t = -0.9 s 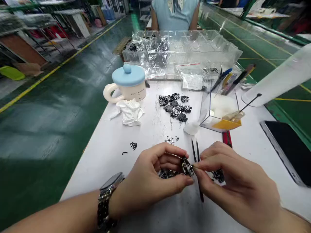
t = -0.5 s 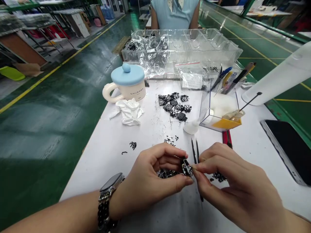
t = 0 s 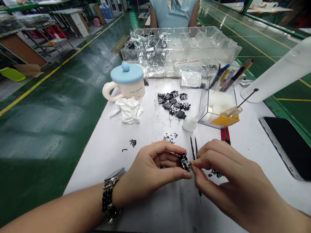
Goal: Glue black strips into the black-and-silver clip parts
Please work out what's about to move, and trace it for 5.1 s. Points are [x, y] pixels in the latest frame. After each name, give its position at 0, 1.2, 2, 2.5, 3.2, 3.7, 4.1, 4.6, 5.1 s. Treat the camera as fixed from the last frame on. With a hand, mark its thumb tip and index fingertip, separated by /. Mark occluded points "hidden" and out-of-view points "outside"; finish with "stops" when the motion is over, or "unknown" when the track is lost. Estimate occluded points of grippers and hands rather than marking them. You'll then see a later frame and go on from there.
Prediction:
black-and-silver clip part: [185, 163] [189, 168] [193, 176] [192, 173] [190, 172] [188, 168] [187, 167] [185, 166] [186, 159]
left hand: [191, 181]/[188, 155] [194, 182]/[194, 159] [195, 194]/[197, 168] [194, 192]/[195, 164] [191, 191]/[192, 162] [191, 184]/[188, 158] [190, 187]/[187, 159] [188, 184]/[187, 158] [187, 171]/[185, 155]
right hand: [199, 166]/[199, 174] [201, 169]/[205, 182] [204, 176]/[210, 187] [203, 174]/[211, 185] [197, 172]/[206, 184] [193, 173]/[196, 172] [191, 170]/[196, 173] [196, 175]/[199, 181] [198, 174]/[193, 170]

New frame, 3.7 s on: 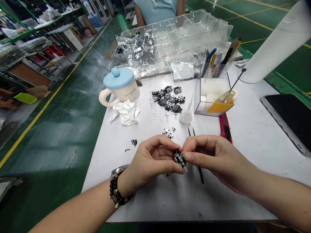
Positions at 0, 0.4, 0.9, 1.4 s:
black-and-silver clip part: [179, 158] [179, 157] [177, 156] [178, 150]
left hand: [184, 173]/[178, 149] [183, 175]/[177, 150] [182, 173]/[177, 149] [180, 161]/[177, 147]
right hand: [184, 162]/[188, 161] [183, 160]/[187, 162] [189, 164]/[190, 169] [191, 163]/[183, 160]

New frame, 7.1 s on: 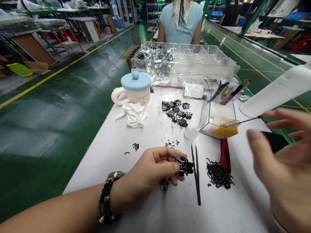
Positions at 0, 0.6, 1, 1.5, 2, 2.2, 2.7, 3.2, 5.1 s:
black-and-silver clip part: [184, 166] [192, 175] [194, 179] [194, 182] [193, 180] [195, 179] [188, 168] [188, 169] [191, 178]
small white glue bottle: [192, 133] [192, 133] [192, 133] [192, 133] [192, 133] [192, 133] [192, 133] [218, 139] [215, 138]
left hand: [183, 171]/[188, 160] [191, 176]/[195, 167] [193, 179]/[193, 171] [194, 184]/[190, 175] [194, 184]/[189, 174] [192, 184]/[192, 170] [194, 179]/[185, 157] [195, 180]/[184, 161] [200, 193]/[188, 171]
right hand: [235, 143]/[266, 118] [199, 179]/[210, 161] [201, 183]/[207, 165] [198, 186]/[201, 170] [198, 185]/[200, 165] [203, 186]/[210, 159] [202, 141]/[210, 138] [218, 131]/[224, 139] [216, 141]/[228, 142]

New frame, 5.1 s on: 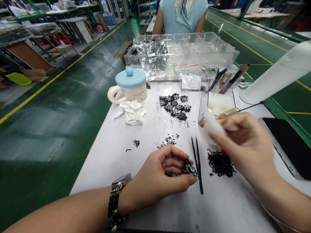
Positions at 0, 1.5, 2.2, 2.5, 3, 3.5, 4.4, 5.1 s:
black-and-silver clip part: [190, 169] outside outside [212, 228] [206, 204] [213, 216] [219, 231] outside
small white glue bottle: [213, 128] [197, 128] stops
curved black strip: [128, 150] hidden hidden [211, 187] [219, 163] hidden hidden hidden
right hand: [214, 131]/[226, 130] [124, 155]/[125, 157] [212, 187]/[209, 185] [215, 192]/[209, 188] [229, 172]/[231, 178] [227, 211]/[217, 216] [221, 227]/[227, 223] outside/[207, 232]

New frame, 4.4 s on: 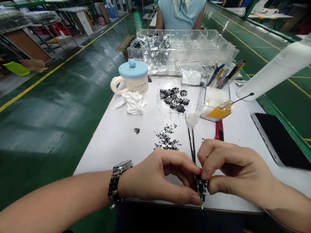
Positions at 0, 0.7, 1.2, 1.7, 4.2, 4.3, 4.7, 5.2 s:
black-and-silver clip part: [202, 188] [202, 200] [202, 202] [192, 166] hidden hidden [191, 154] [190, 154]
curved black strip: hidden hidden hidden hidden [212, 137] [209, 147] [199, 158] [195, 157]
left hand: [192, 213]/[207, 182] [199, 224]/[206, 196] [198, 225]/[200, 198] [189, 172]/[203, 156] unknown
right hand: [204, 186]/[208, 181] [206, 205]/[193, 188] [204, 208]/[195, 196] [243, 158]/[243, 158] [219, 137]/[217, 143] [219, 144]/[219, 150] [206, 155]/[203, 163] [200, 155]/[201, 163]

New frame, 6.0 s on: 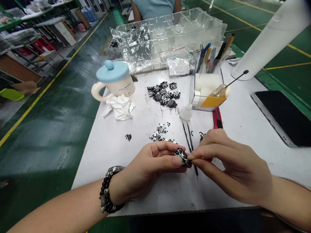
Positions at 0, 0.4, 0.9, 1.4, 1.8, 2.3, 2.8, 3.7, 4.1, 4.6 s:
black-and-silver clip part: [183, 157] [184, 158] [181, 156] [181, 155] [185, 159] [183, 156] [183, 157] [181, 165] [183, 167] [181, 159]
left hand: [185, 160]/[185, 150] [185, 162]/[185, 151] [183, 160]/[186, 149] [182, 159]/[186, 149] [186, 162]/[188, 151] [186, 159]/[185, 149] [183, 161]/[185, 145] [172, 168]/[192, 164] [176, 171]/[188, 168] [177, 168]/[184, 162]
right hand: [197, 158]/[192, 162] [200, 160]/[191, 160] [200, 165]/[192, 163] [200, 167]/[189, 162] [198, 163]/[195, 166] [198, 163]/[192, 160] [194, 163]/[186, 144] [187, 170]/[185, 159] [185, 170]/[181, 160] [185, 173]/[176, 153]

